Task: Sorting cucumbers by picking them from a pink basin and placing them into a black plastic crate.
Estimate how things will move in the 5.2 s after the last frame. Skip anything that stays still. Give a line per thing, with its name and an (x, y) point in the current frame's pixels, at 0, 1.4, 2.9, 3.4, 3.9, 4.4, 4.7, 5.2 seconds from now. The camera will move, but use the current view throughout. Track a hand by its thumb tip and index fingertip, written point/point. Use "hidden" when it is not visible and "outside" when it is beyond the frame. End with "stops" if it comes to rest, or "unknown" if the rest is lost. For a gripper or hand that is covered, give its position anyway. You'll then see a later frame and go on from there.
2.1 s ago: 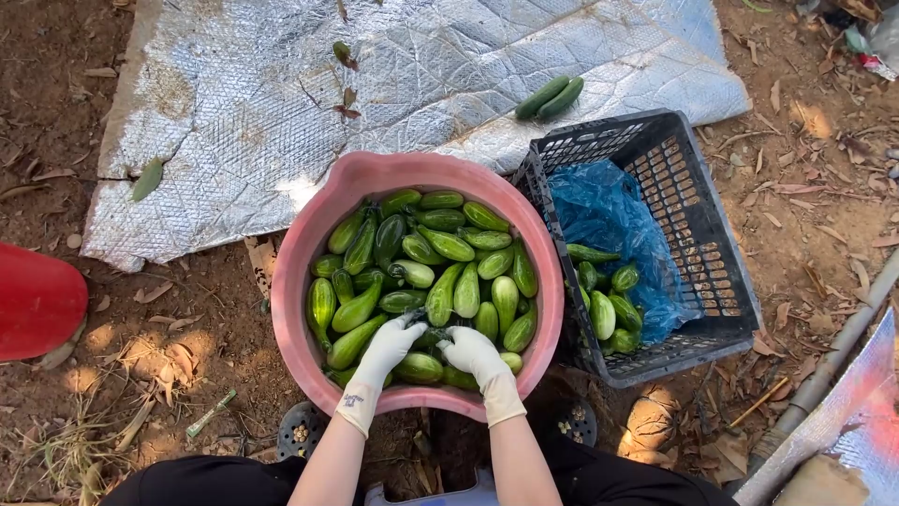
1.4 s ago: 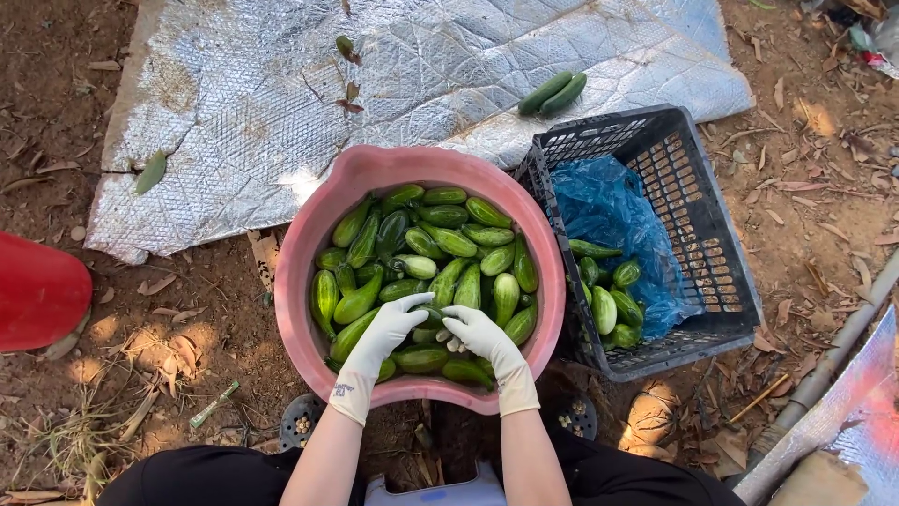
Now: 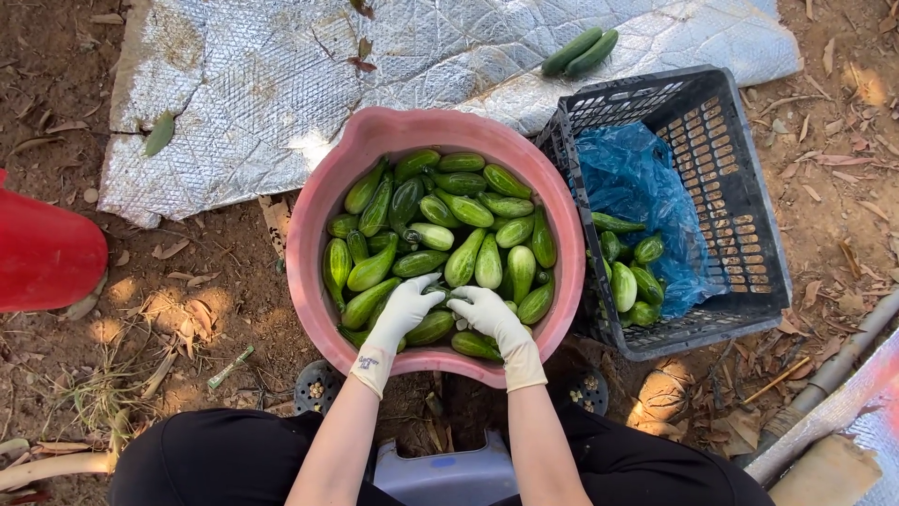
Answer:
dark green cucumber: (441, 295) (448, 276) (448, 291) (454, 289) (455, 292) (453, 296) stops
left hand: (444, 292)/(442, 275) (442, 249)/(448, 253) (455, 273)/(462, 293) (455, 299)/(450, 286) (456, 296)/(457, 287) (452, 290)/(450, 283) (452, 310)/(444, 287) (447, 287)/(453, 280)
right hand: (446, 307)/(444, 297) (471, 261)/(464, 268) (457, 270)/(469, 285) (449, 287)/(457, 292) (464, 272)/(462, 292) (460, 278)/(462, 288) (451, 303)/(458, 297) (456, 279)/(460, 289)

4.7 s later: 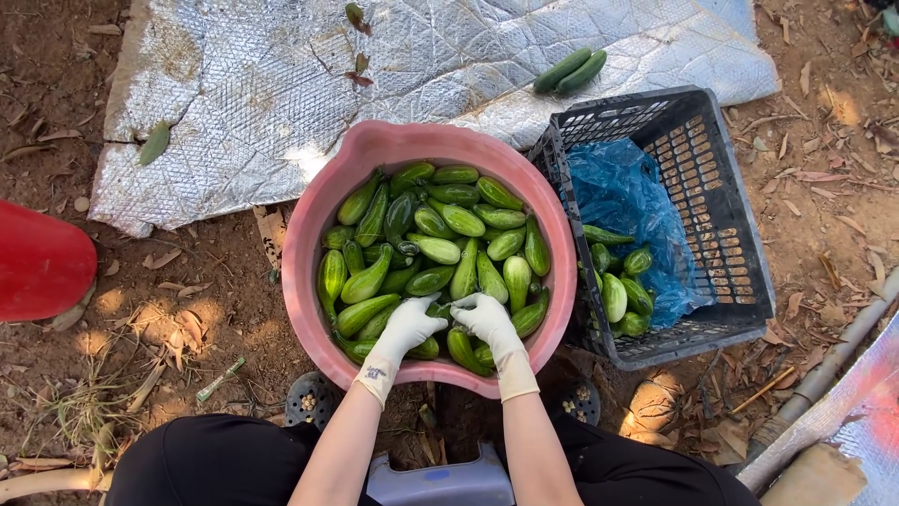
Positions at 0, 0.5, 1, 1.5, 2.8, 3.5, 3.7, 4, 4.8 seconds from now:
dark green cucumber: (442, 311) (445, 308) (443, 306) (555, 235) (628, 274) stops
left hand: (447, 320)/(439, 296) (442, 296)/(447, 290) (430, 292)/(434, 288) (448, 296)/(447, 297) (456, 289)/(457, 292) (411, 271)/(425, 269) (421, 300)/(437, 284) (467, 314)/(455, 297) (461, 316)/(446, 288)
right hand: (446, 313)/(452, 307) (451, 289)/(454, 298) (455, 290)/(450, 293) (593, 250)/(582, 235) (464, 313)/(485, 308) (452, 310)/(460, 307) (465, 290)/(472, 290) (468, 280)/(472, 286) (475, 286)/(471, 289)

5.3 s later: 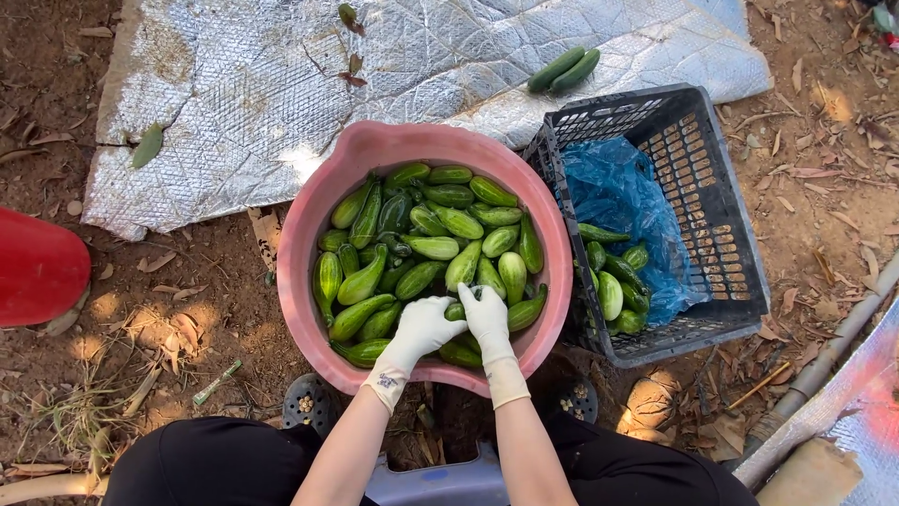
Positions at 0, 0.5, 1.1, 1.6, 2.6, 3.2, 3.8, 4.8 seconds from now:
green cucumber with pale side: (459, 306) (458, 305) (466, 289) (455, 309) (443, 309) (441, 309) (441, 314) (449, 284)
left hand: (469, 320)/(455, 303) (460, 317)/(447, 293) (463, 296)/(454, 284) (466, 320)/(455, 289) (452, 296)/(441, 296) (448, 311)/(438, 284) (439, 295)/(437, 291) (454, 287)/(447, 255)
right hand: (457, 284)/(469, 295) (448, 294)/(457, 294) (454, 278)/(465, 274) (462, 284)/(467, 299) (442, 292)/(455, 295) (453, 296)/(454, 300) (453, 297)/(452, 299) (476, 278)/(467, 269)

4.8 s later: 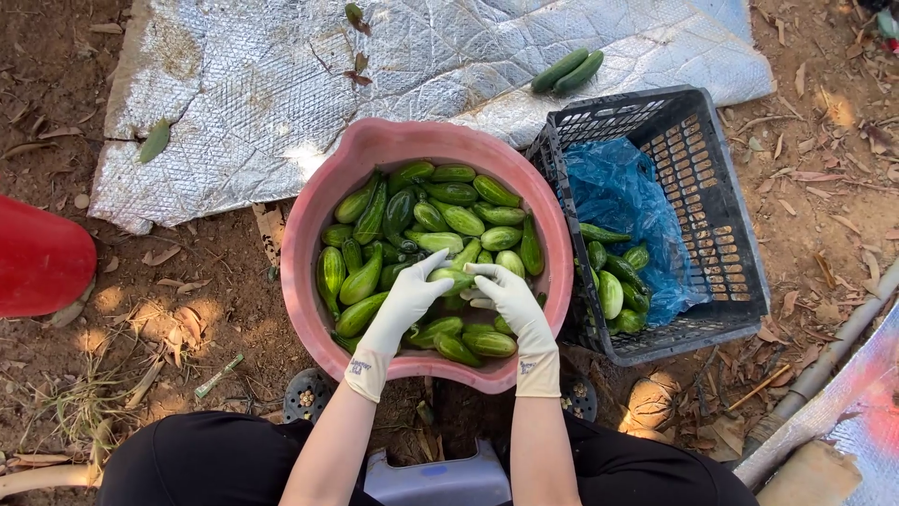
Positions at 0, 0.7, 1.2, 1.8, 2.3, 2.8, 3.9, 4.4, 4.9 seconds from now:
green cucumber with pale side: (451, 281) (448, 305) stops
left hand: (456, 284)/(449, 253) (453, 305)/(441, 286) (444, 286)/(433, 290) (447, 293)/(436, 288) (442, 284)/(433, 292) (444, 295)/(437, 296) (452, 293)/(435, 287) (448, 298)/(436, 291) (447, 300)/(440, 290)
right hand: (477, 275)/(468, 266) (459, 302)/(457, 297) (456, 293)/(457, 294) (458, 297)/(460, 298) (456, 296)/(456, 296) (453, 296)/(456, 302) (457, 293)/(457, 287) (447, 286)/(459, 293) (465, 282)/(456, 299)

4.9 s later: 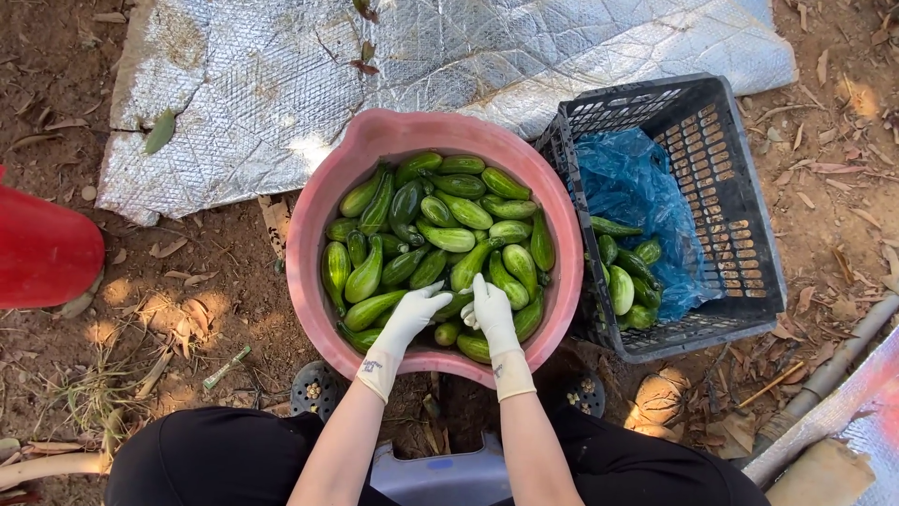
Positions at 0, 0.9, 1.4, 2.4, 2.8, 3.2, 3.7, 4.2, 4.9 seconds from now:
green cucumber with pale side: (452, 305) (448, 298) (449, 306) (444, 310) (446, 304) (445, 304) (459, 285) (454, 301) (457, 300)
left hand: (453, 295)/(446, 284) (455, 295)/(441, 282) (452, 292)/(440, 280) (454, 289)/(439, 287) (455, 292)/(437, 287) (455, 286)/(438, 280) (461, 269)/(453, 263) (453, 289)/(445, 285) (457, 288)/(449, 280)
right hand: (471, 277)/(462, 293) (473, 282)/(459, 282) (459, 296)/(455, 302) (455, 293)/(452, 301) (455, 293)/(456, 293) (454, 291)/(458, 296) (482, 257)/(470, 275) (456, 287)/(466, 288) (478, 273)/(466, 293)

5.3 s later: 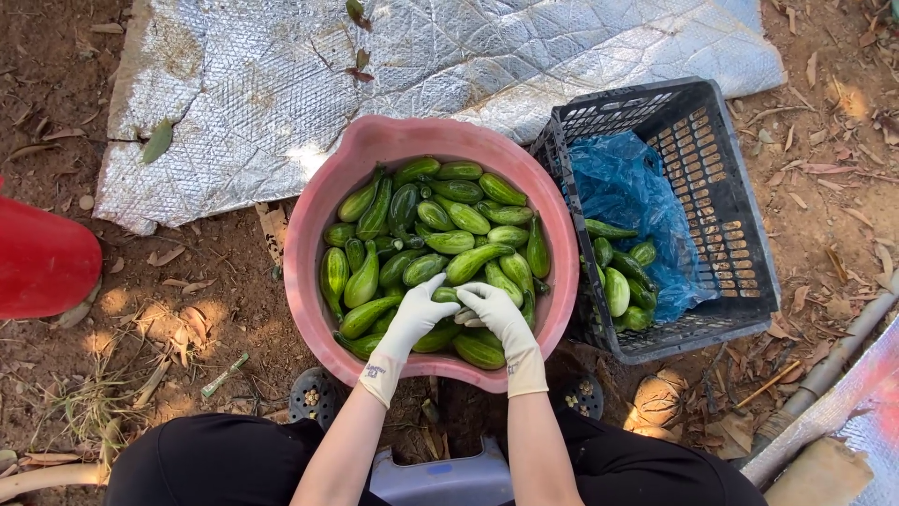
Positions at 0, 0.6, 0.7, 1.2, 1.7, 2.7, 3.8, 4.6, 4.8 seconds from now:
left hand: (462, 306)/(446, 276) (446, 288)/(447, 284) (443, 280)/(448, 281) (459, 295)/(446, 275) (439, 289)/(439, 290) (429, 278)/(434, 291) (428, 279)/(427, 289) (439, 285)/(431, 290) (442, 272)/(434, 278)
right hand: (455, 291)/(455, 293) (460, 287)/(455, 297) (467, 275)/(457, 293) (464, 294)/(456, 284) (445, 303)/(443, 295) (441, 277)/(446, 298) (446, 302)/(448, 300) (449, 297)/(452, 309) (457, 283)/(453, 299)

